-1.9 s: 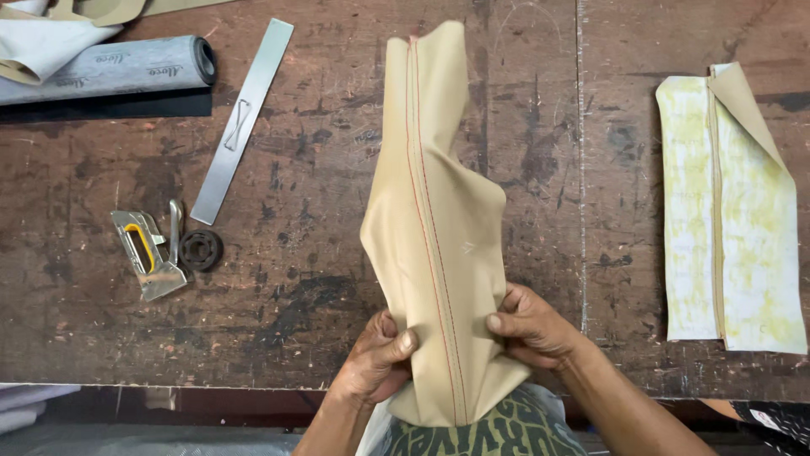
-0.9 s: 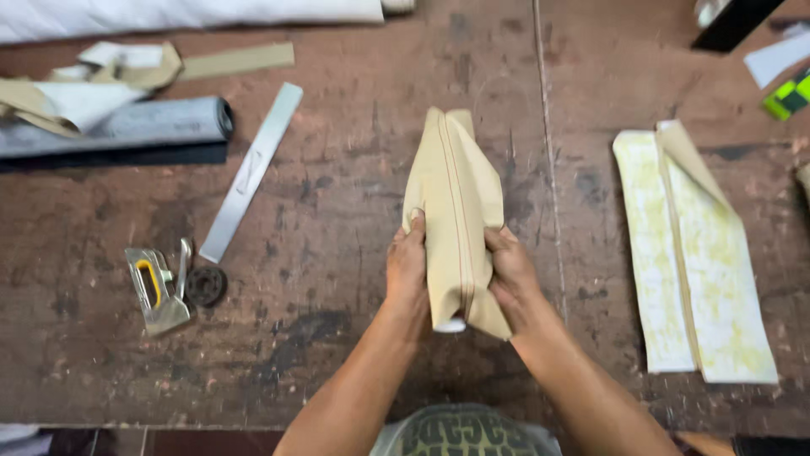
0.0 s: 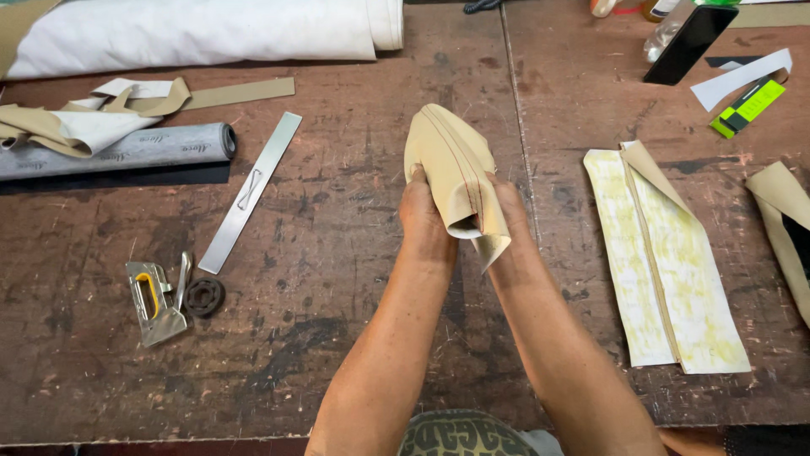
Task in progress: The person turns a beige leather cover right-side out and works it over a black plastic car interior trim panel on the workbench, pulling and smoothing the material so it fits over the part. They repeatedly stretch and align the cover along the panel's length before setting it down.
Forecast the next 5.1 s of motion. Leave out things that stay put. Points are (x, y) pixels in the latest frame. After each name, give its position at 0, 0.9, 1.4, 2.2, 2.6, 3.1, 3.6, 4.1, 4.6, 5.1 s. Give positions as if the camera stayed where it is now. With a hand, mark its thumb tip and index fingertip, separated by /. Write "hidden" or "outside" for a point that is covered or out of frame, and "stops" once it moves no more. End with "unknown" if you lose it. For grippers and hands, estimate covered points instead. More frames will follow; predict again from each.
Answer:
beige leather cover with red stitching: (456, 175) (424, 270) (410, 242) (469, 297) (460, 285) (460, 289) (460, 284) (477, 274) (478, 276) (476, 286)
left hand: (415, 167)/(437, 160) (382, 201)/(390, 195) (362, 173)/(379, 171) (430, 345)/(409, 323) (406, 314)/(394, 315) (427, 347)/(426, 342) (421, 332)/(415, 323) (436, 337)/(420, 329) (450, 349)/(435, 331) (442, 344)/(436, 346)
right hand: (476, 166)/(458, 166) (469, 288)/(447, 284) (441, 219)/(414, 225) (452, 362)/(448, 335) (450, 348)/(448, 323) (452, 352)/(449, 331) (459, 340)/(450, 328) (470, 340)/(475, 333) (473, 351)/(472, 343) (473, 343)/(476, 340)

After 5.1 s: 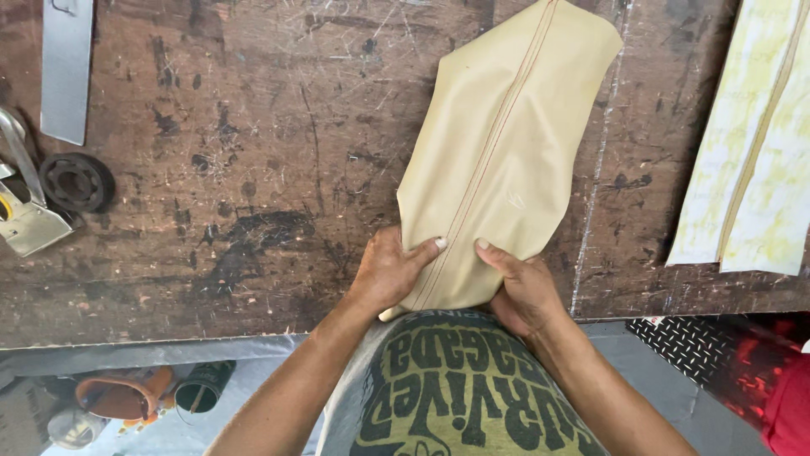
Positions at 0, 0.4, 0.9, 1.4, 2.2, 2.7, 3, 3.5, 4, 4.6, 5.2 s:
beige leather cover with red stitching: (496, 158) (492, 157) (496, 160) (501, 161) (506, 144) (508, 138) (508, 138) (510, 140) (530, 24) (523, 11) (442, 152)
left hand: (441, 243)/(431, 236) (437, 241)/(434, 238) (441, 239)/(434, 232) (452, 199)/(442, 189) (459, 192)/(450, 195) (455, 189)/(440, 192) unknown
right hand: (483, 244)/(483, 225) (483, 242)/(478, 226) (485, 239)/(484, 225) (486, 236)/(485, 222) (510, 209)/(499, 193) (511, 210)/(493, 192) (511, 210)/(492, 192) (499, 208)/(500, 204) outside outside (453, 201)/(445, 191)

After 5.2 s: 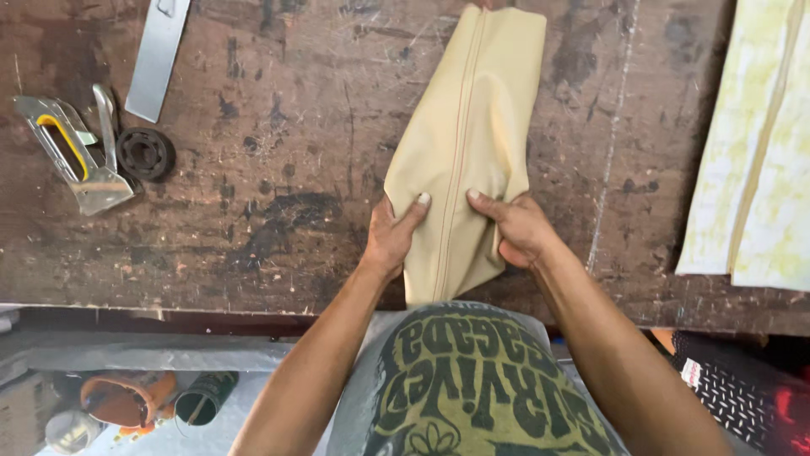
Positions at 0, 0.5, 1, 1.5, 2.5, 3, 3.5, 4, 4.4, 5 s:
beige leather cover with red stitching: (463, 152) (461, 148) (482, 46) outside (473, 145) (475, 144) (470, 149) (468, 126) (472, 128) (475, 120)
left hand: (428, 196)/(424, 181) (417, 186)/(421, 176) outside outside (430, 226)/(417, 227) (445, 127)/(420, 107) (440, 145)/(427, 113) (454, 152)/(455, 118) (468, 174)/(465, 132) (465, 147)/(475, 104)
right hand: (471, 195)/(464, 190) (466, 194)/(465, 191) outside outside (503, 165)/(521, 164) (511, 134)/(532, 126) (509, 154)/(516, 146) (468, 165)/(473, 117) (471, 174)/(497, 124) (468, 144)/(484, 97)

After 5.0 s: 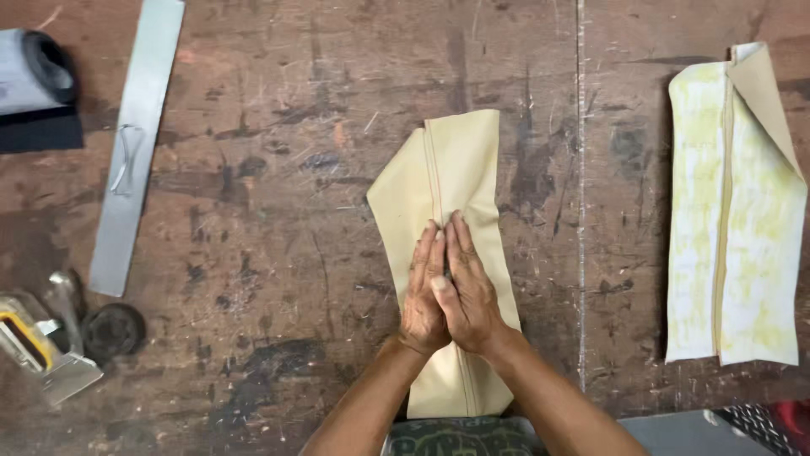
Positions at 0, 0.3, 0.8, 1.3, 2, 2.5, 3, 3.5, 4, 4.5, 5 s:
beige leather cover with red stitching: (445, 253) (451, 255) (456, 252) (454, 267) (455, 262) (457, 266) (456, 262) (492, 314) (514, 373) (481, 322) (457, 310)
left hand: (439, 281)/(443, 236) (451, 277)/(441, 235) (464, 275)/(451, 230) (467, 275)/(456, 229) (465, 278)/(460, 230) (463, 269)/(456, 221) (453, 260)/(440, 213) (505, 246)/(500, 170) (569, 277)/(531, 249) (540, 201)/(529, 191) (500, 180)/(491, 176)
right hand: (442, 279)/(451, 230) (483, 208)/(518, 165) (462, 159)/(477, 104) (487, 185)/(499, 156) (480, 162)/(494, 155) (482, 138)/(490, 134) (482, 128)/(481, 136) (547, 175)/(537, 181) (614, 226)/(594, 220) (580, 176)/(572, 163) (568, 217)/(610, 185)

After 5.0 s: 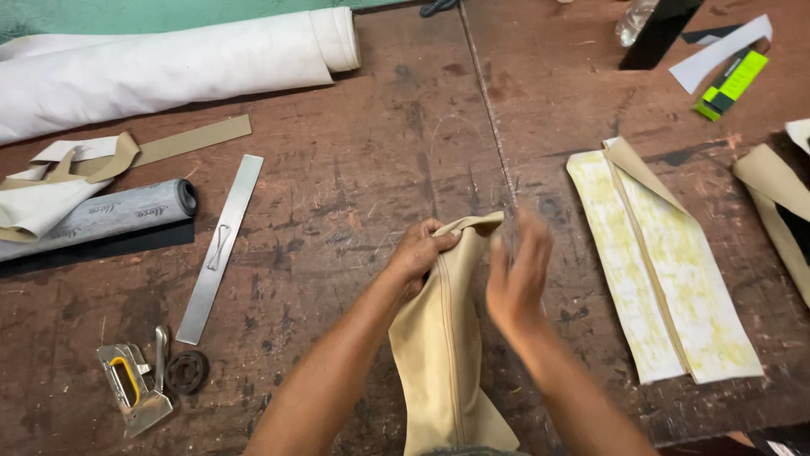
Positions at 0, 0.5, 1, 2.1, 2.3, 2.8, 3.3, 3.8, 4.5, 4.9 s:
beige leather cover with red stitching: (443, 336) (441, 340) (436, 340) (437, 334) (450, 308) (428, 303) (413, 336) (398, 361) (377, 361) (373, 348)
left hand: (458, 234)/(453, 234) (446, 239)/(453, 234) (444, 241)/(461, 237) (440, 277)/(461, 260) (372, 278)/(374, 267) (279, 343)/(336, 306) (314, 342)/(310, 337) (280, 328)/(276, 337) (251, 354)/(254, 358) (249, 334)/(246, 338)
right hand: (498, 246)/(518, 222) (431, 278)/(443, 240) (429, 314)/(438, 280) (435, 314)/(454, 294) (481, 242)/(499, 245) (534, 243)/(547, 270) (506, 327)/(532, 333) (485, 408)/(501, 396) (490, 398)/(510, 383) (481, 392)/(504, 377)

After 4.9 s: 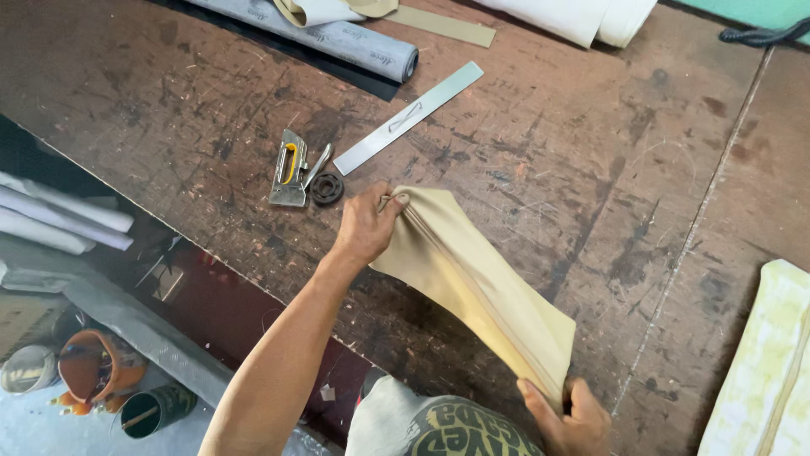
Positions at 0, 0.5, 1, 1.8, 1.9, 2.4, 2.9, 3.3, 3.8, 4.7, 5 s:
beige leather cover with red stitching: (475, 281) (479, 290) (507, 308) (559, 299) (565, 281) (560, 252) (559, 253) (557, 247) (562, 283) (533, 283) (558, 273)
left hand: (404, 196)/(394, 199) (410, 205)/(403, 211) (436, 203)/(430, 204) (511, 149)/(521, 145) (516, 131)/(526, 131) (493, 113)/(503, 114) (499, 117)/(506, 121) (487, 111)/(496, 110) (485, 128)/(493, 130) (516, 82)/(510, 105) (544, 110)/(553, 125)
right hand: (528, 386)/(555, 393) (532, 403)/(555, 407) (562, 444)/outside (595, 455)/(618, 454) (590, 442)/(619, 433) (592, 420)/(612, 398) (608, 420)/(630, 396) (614, 409)/(623, 390) (619, 431)/(631, 420) (534, 418)/(542, 406) (580, 370)/(584, 357)

